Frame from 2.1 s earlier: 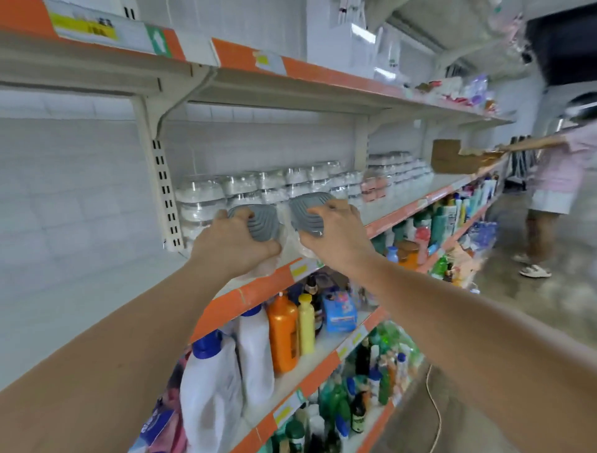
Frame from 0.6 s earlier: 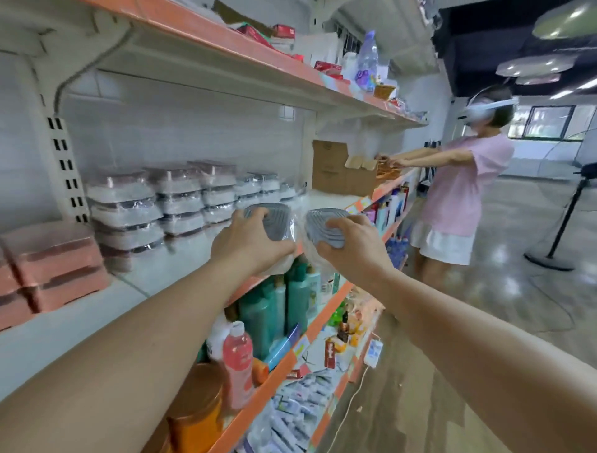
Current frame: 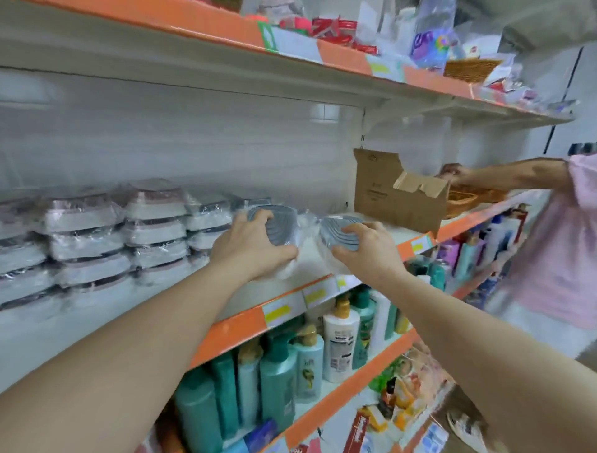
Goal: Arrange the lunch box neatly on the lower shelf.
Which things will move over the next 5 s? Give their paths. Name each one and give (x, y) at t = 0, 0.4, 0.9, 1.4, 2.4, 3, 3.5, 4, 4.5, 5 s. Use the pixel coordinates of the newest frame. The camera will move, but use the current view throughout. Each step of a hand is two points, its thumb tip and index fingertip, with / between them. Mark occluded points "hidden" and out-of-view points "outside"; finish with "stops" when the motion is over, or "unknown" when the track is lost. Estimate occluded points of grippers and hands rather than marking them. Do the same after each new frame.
wrapped gray-lidded lunch box: (275, 230) (299, 192) (303, 181) (310, 185) (310, 193) (309, 195) hidden hidden hidden hidden
wrapped gray-lidded lunch box: (340, 236) (344, 207) (326, 196) (326, 205) (326, 204) (341, 201) hidden hidden hidden hidden
left hand: (297, 244)/(273, 209) (312, 202)/(292, 176) (311, 188)/(290, 167) (315, 192)/(295, 179) (312, 205)/(298, 180) (234, 211)/(205, 178) unknown
right hand: (333, 245)/(340, 227) (338, 212)/(343, 200) (318, 200)/(318, 191) (310, 200)/(304, 207) (311, 202)/(303, 203) (250, 210)/(236, 190) outside unknown

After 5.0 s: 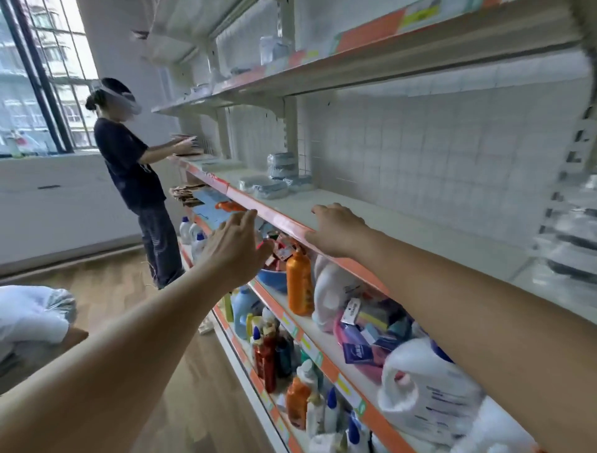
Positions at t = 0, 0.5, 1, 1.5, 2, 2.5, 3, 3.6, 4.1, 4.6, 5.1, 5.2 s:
wrapped gray-lidded lunch box: (271, 191) (271, 191) (271, 191) (271, 189) (271, 189) (273, 189) (287, 178) (374, 207) outside hidden hidden hidden
wrapped gray-lidded lunch box: (298, 183) (298, 183) (298, 183) (299, 180) (305, 191) (293, 193) (308, 186) (426, 253) hidden hidden hidden hidden
left hand: (274, 237)/(254, 202) (250, 190)/(245, 171) (268, 187)/(272, 173) (274, 192)/(281, 183) (275, 194)/(283, 182) (276, 192)/(283, 183) (288, 183)/(299, 172) (374, 224)/(402, 199) outside unknown
right hand: (303, 230)/(313, 210) (267, 191)/(274, 181) (286, 185)/(292, 184) (290, 178)/(292, 174) (293, 187)/(305, 179) (281, 193)/(295, 183) (295, 189)/(311, 176) (392, 253)/(443, 227) unknown

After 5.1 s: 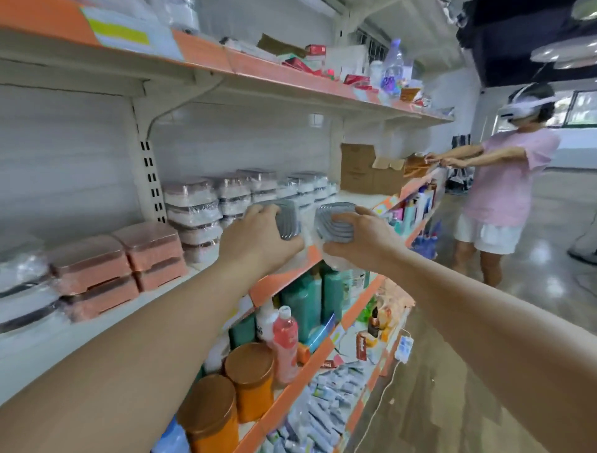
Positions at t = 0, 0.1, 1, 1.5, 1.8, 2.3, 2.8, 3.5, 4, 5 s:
wrapped gray-lidded lunch box: (280, 224) (297, 215) (292, 165) (284, 175) (295, 172) (290, 173) (290, 173) hidden hidden hidden
wrapped gray-lidded lunch box: (336, 227) (343, 218) (314, 164) (306, 167) (310, 168) (313, 168) (313, 168) hidden hidden hidden
left hand: (302, 230)/(280, 201) (320, 221)/(296, 195) (307, 166)/(289, 161) (296, 164)/(273, 167) (308, 174)/(282, 169) (294, 176)/(283, 156) (275, 185)/(254, 165) unknown
right hand: (323, 243)/(329, 210) (332, 231)/(337, 204) (306, 172)/(303, 169) (293, 161)/(285, 167) (299, 165)/(294, 163) (300, 164)/(293, 156) (278, 186)/(266, 173) outside unknown

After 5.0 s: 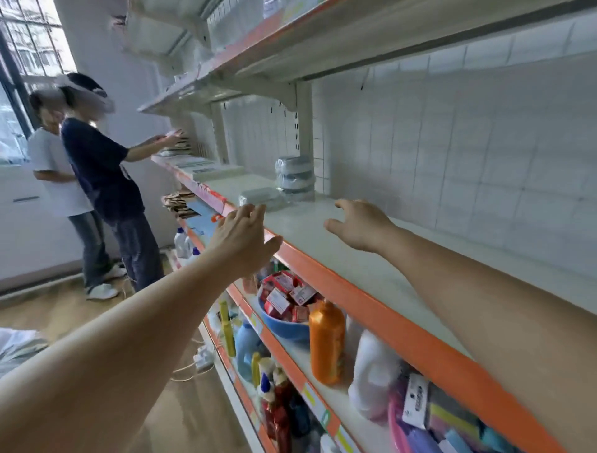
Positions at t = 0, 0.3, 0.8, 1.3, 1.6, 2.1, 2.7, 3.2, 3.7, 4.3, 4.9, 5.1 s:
wrapped gray-lidded lunch box: (294, 165) (294, 165) (286, 162) (295, 153) (309, 157) (317, 157) outside hidden hidden hidden hidden hidden
wrapped gray-lidded lunch box: (296, 181) (296, 181) (296, 181) (293, 178) (300, 179) (302, 167) (510, 237) hidden hidden hidden hidden hidden
left hand: (283, 232)/(265, 197) (262, 197)/(249, 177) (276, 179)/(269, 164) (287, 182)/(287, 168) (303, 179)/(302, 166) (305, 170)/(307, 159) (524, 259)/(529, 209) unknown
right hand: (323, 220)/(335, 199) (293, 191)/(303, 181) (280, 157)/(296, 149) (283, 146)/(298, 145) (297, 152)/(312, 147) (304, 157)/(320, 146) (565, 270)/outside unknown

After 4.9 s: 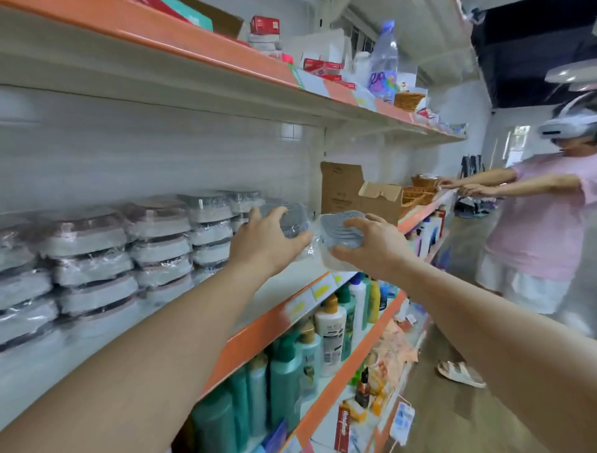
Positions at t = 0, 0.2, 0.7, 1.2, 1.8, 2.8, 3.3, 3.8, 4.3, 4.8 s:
wrapped gray-lidded lunch box: (341, 236) (351, 217) (330, 189) (319, 186) (305, 197) (308, 205) (308, 205) hidden hidden hidden
wrapped gray-lidded lunch box: (287, 224) (302, 213) (296, 191) (284, 193) (278, 196) (283, 194) (283, 194) hidden hidden hidden
left hand: (310, 227)/(285, 204) (323, 213)/(297, 196) (314, 193)/(292, 179) (300, 190)/(278, 183) (295, 203)/(270, 200) (275, 205)/(254, 183) (233, 238)/(193, 212) unknown
right hand: (331, 244)/(341, 215) (341, 223)/(344, 200) (321, 195)/(321, 180) (309, 192)/(307, 181) (293, 202)/(288, 196) (293, 188)/(282, 180) (245, 231)/(225, 216) outside unknown

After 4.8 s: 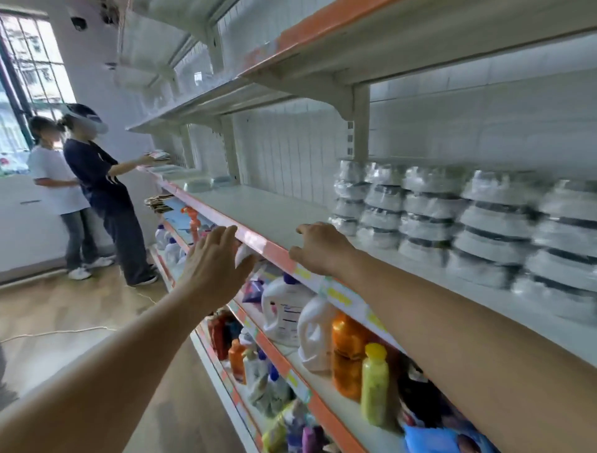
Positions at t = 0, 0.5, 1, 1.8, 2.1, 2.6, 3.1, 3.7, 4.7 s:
wrapped green-lidded lunch box: (197, 186) (197, 186) (197, 186) (200, 187) (195, 182) (203, 176) (218, 172) (208, 176) (390, 218)
wrapped gray-lidded lunch box: (220, 181) (220, 181) (220, 181) (220, 181) (222, 182) (227, 188) (219, 179) (186, 191) (358, 274)
left hand: (254, 254)/(236, 222) (180, 208)/(171, 193) (174, 189)/(170, 178) (195, 190)/(199, 180) (187, 183)/(198, 177) (194, 178)/(203, 171) (206, 176)/(217, 165) (185, 180)/(205, 165) (337, 227)/(381, 194)
right hand: (288, 246)/(300, 232) (207, 205)/(218, 199) (192, 186)/(200, 180) (212, 176)/(219, 175) (212, 175)/(219, 172) (216, 183)/(227, 180) (210, 178)/(222, 168) (180, 193)/(192, 180) (321, 260)/(379, 242)

